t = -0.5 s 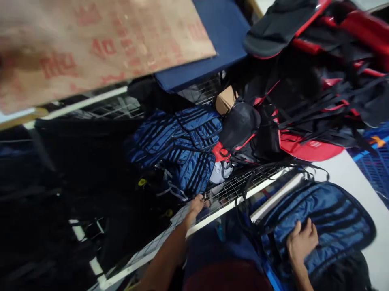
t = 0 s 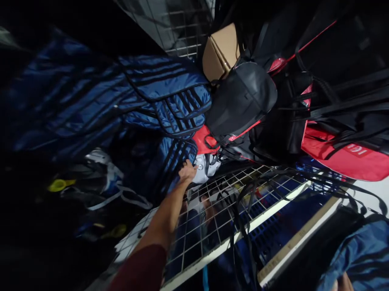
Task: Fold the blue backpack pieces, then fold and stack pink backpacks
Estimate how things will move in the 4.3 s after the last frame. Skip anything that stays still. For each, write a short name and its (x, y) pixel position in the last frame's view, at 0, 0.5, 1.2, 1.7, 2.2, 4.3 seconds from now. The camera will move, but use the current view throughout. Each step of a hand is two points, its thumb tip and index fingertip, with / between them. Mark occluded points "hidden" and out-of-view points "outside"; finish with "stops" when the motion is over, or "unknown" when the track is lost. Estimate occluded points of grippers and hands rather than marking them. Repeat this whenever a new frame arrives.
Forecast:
blue backpack panel with black stripes: (167, 162) (156, 165) hidden hidden hidden hidden
left hand: (197, 163)/(193, 164) (179, 180)/(181, 177) unknown

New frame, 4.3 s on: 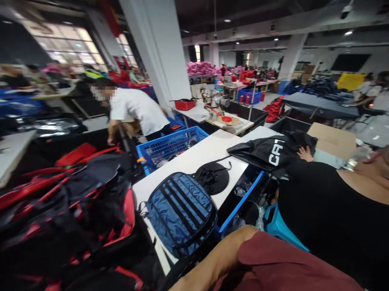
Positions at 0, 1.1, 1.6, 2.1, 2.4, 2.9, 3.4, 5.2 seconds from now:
blue backpack panel with black stripes: hidden (181, 239) (151, 272) outside (203, 243) (197, 220) (200, 206) hidden

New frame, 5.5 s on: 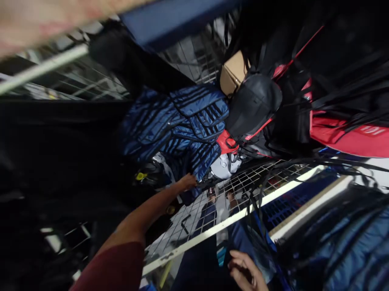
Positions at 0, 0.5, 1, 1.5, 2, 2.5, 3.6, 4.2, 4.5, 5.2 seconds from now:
blue backpack panel with black stripes: (196, 162) (173, 214) outside outside hidden hidden hidden hidden hidden outside
left hand: (198, 187)/(196, 186) (186, 247)/(197, 226) outside unknown
right hand: (235, 270)/(229, 255) outside/(228, 278) outside outside unknown

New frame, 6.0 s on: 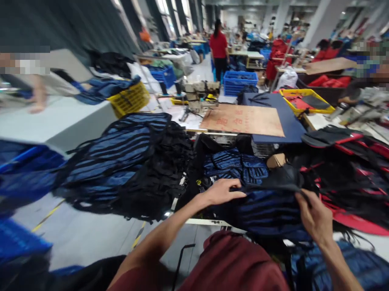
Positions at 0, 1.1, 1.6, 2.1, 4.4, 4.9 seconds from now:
blue backpack panel with black stripes: (269, 210) (302, 222) outside outside (364, 286) (364, 286)
blue backpack panel with black stripes: hidden hidden hidden hidden (237, 186) (242, 197)
left hand: (247, 198)/(241, 195) (297, 185)/(290, 180) (346, 216)/(329, 204) outside (234, 179)/(231, 180) (244, 172)/(239, 180)
right hand: (296, 196)/(293, 192) (352, 282)/(335, 267) outside outside (295, 216)/(298, 213) (248, 192)/(244, 194)

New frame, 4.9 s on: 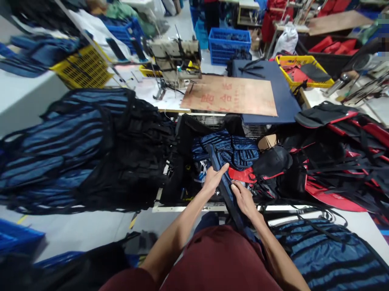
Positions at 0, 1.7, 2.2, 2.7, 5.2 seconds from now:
blue backpack panel with black stripes: (226, 190) (261, 177) (262, 175) hidden (242, 171)
left hand: (228, 164)/(224, 171) (228, 206)/(232, 197) (225, 201)/(229, 199) (212, 182)/(215, 177) (224, 182)/(227, 178)

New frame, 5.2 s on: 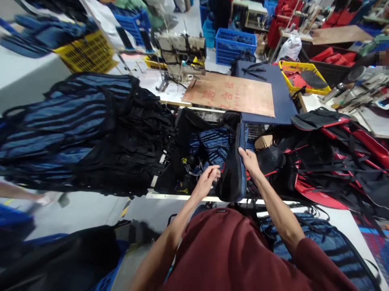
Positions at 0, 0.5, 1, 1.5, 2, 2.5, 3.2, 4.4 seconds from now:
blue backpack panel with black stripes: (235, 162) (241, 169) (244, 165) (240, 168) (237, 170) (240, 169) (217, 175) (232, 189)
left hand: (217, 168)/(220, 167) (220, 176)/(225, 182) (234, 175)/(236, 178) (238, 181)/(233, 186) (156, 148)/(153, 154) (180, 160)/(179, 162) (228, 166)/(219, 161) (220, 182)/(221, 180)

